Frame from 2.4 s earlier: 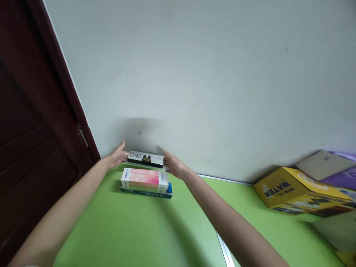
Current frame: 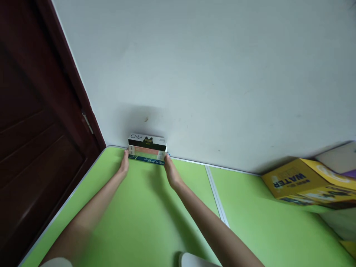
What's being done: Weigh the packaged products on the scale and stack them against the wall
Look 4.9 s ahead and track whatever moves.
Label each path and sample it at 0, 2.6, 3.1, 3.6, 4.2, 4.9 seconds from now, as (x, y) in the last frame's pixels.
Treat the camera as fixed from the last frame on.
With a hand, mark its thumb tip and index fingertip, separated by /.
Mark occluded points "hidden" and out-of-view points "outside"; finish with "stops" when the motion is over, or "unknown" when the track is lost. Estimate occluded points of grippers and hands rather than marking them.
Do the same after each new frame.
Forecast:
blue toothpaste box: (148, 159) (124, 155) (133, 154) stops
pink and green toothpaste box: (147, 152) (120, 147) (129, 149) stops
black and white toothpaste box: (147, 142) (120, 137) stops
right hand: (169, 154)/(162, 150) (139, 151)/(146, 151) (175, 196)/(163, 194) unknown

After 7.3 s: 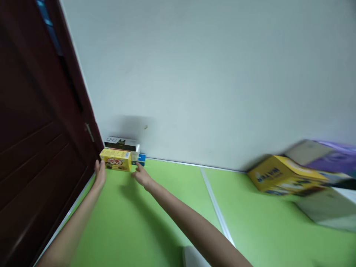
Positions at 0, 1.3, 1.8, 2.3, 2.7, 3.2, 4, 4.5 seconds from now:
white box with chocolate biscuit picture: (331, 208) (354, 213) outside outside outside outside (142, 184) (151, 183)
right hand: (129, 177)/(130, 164) outside outside outside outside outside (156, 191)/(157, 176) (161, 188)/(160, 171)

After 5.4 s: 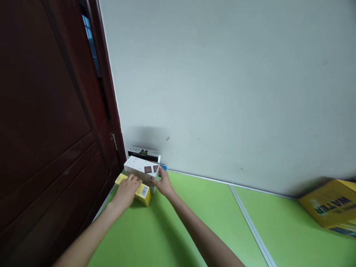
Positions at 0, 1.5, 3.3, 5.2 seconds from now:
yellow snack box: (133, 189) (136, 181) hidden (137, 180)
purple tissue pack: hidden hidden outside (204, 260)
left hand: (132, 189)/(142, 182) (123, 181)/(121, 172) outside outside/(166, 242)

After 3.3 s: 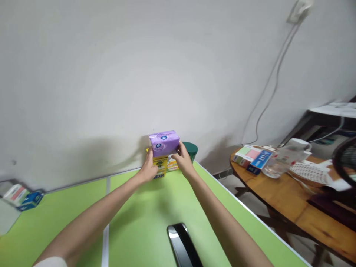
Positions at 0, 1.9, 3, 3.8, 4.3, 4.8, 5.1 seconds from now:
purple tissue pack: (164, 143) outside outside hidden hidden hidden hidden
yellow WATER carton: (158, 166) (158, 166) (158, 166) (158, 166) (158, 166) (154, 161) (152, 162)
left hand: (159, 167)/(153, 144) outside outside unknown

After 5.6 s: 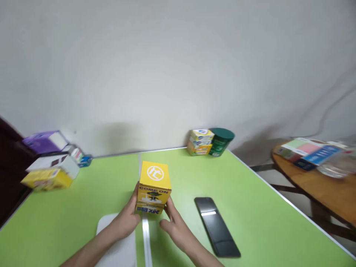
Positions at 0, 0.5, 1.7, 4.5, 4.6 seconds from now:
yellow WATER carton: (154, 188) (124, 226) (119, 194) (98, 160) (98, 161)
left hand: (139, 217)/(142, 186) outside/(94, 239) (79, 255)/(81, 210) (32, 170)/(44, 169) (32, 170)/(44, 169)
right hand: (161, 220)/(160, 185) outside/(122, 238) (104, 237)/(112, 203) (88, 170)/(93, 164) (88, 170)/(92, 164)

